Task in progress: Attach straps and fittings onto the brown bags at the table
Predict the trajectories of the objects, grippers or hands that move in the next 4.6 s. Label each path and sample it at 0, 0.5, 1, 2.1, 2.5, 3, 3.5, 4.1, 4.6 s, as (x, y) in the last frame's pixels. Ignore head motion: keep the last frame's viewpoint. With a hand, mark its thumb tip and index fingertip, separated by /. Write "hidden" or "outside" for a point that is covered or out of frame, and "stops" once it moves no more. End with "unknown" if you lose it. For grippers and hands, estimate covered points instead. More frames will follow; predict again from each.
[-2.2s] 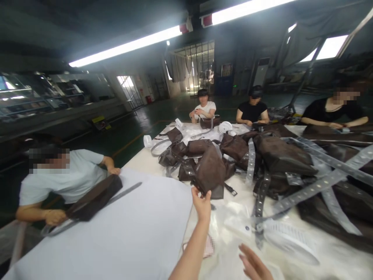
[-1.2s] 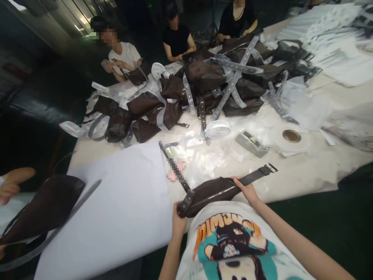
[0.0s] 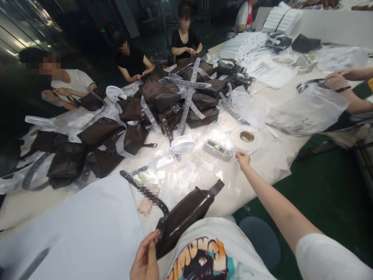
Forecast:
brown leather bag with studded strap: (184, 215) (187, 215) (188, 214) (193, 216) (195, 212) (196, 212) (196, 213) (184, 220) (183, 220)
small clear plastic wrap: hidden hidden hidden (186, 206) (187, 196) (189, 196) (190, 198) (199, 196) (202, 199)
left hand: (154, 239)/(155, 234) (157, 240)/(160, 237) (158, 233)/(159, 228) (184, 201)/(184, 205) (183, 189)/(183, 194) (186, 189)/(186, 193) (186, 190)/(186, 194) (205, 199)/(203, 198) (212, 202)/(209, 200)
right hand: (235, 153)/(235, 153) (228, 143)/(228, 147) unknown

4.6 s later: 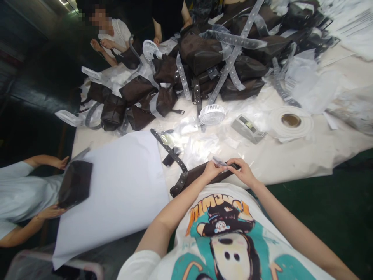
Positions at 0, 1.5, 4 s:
brown leather bag with studded strap: (197, 177) (196, 179) (205, 171)
left hand: (230, 168)/(226, 167) (221, 166)/(219, 168) (225, 161)/(224, 162)
right hand: (229, 166)/(228, 165) (224, 165)/(224, 165) (266, 141)/(265, 146)

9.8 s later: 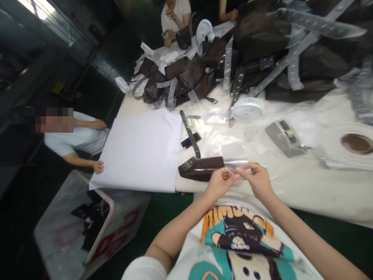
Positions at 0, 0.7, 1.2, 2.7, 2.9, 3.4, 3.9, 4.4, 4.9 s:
brown leather bag with studded strap: (209, 169) (209, 167) (220, 173) (216, 177) (216, 176) (216, 175) (219, 173) (217, 172) (210, 172)
short clear plastic sleeve: (233, 169) (236, 160) (223, 154) (215, 166) (215, 165) (221, 165) (223, 162) (227, 156) (229, 157)
left hand: (242, 176)/(239, 175) (228, 153)/(228, 152) (216, 153)/(214, 152) (218, 162)/(214, 161) (220, 163)/(216, 160) (225, 166)/(221, 158) (233, 163)/(225, 154) (232, 158)/(228, 154) (243, 164)/(243, 161)
right hand: (236, 170)/(239, 171) (258, 161)/(262, 163) (238, 164)/(238, 152) (228, 173)/(230, 173) (226, 170)/(229, 170) (232, 166)/(232, 166) (242, 166)/(238, 154) (246, 161)/(245, 159) (242, 163)/(244, 154)

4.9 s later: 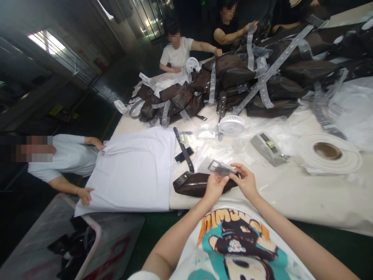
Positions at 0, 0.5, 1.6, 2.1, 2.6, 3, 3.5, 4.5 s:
brown leather bag with studded strap: (201, 184) (201, 185) (210, 187) (209, 182) (207, 178) (209, 179) (211, 181) (182, 182)
short clear plastic sleeve: (216, 168) (221, 171) (227, 177) (222, 172) stops
left hand: (229, 174)/(229, 171) (242, 185)/(240, 173) (211, 182)/(215, 176) (189, 171)/(189, 167) (197, 167)/(195, 164) (191, 167)/(191, 165) (186, 168)/(187, 165) (195, 170)/(197, 167)
right hand: (229, 173)/(231, 165) (240, 170)/(235, 169) (241, 175)/(238, 173) (258, 173)/(257, 173) unknown

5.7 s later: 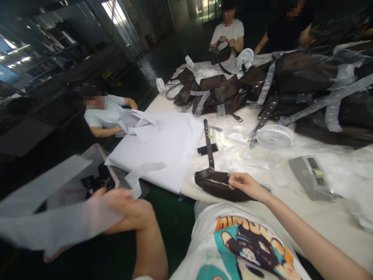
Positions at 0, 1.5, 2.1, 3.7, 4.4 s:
brown leather bag with studded strap: (224, 187) (235, 189) (239, 193) (227, 190) (227, 187)
long clear plastic sleeve: (64, 206) (198, 174) (225, 166) (212, 171) (232, 168)
left hand: (123, 178)/(124, 171) (189, 151)/(196, 147) (219, 164)/(236, 164) (210, 157)/(212, 153) (246, 182)/(248, 186)
right hand: (229, 182)/(232, 187) (344, 168)/(327, 167) (234, 170)/(241, 168) (222, 177)/(233, 174) (240, 161)/(248, 158)

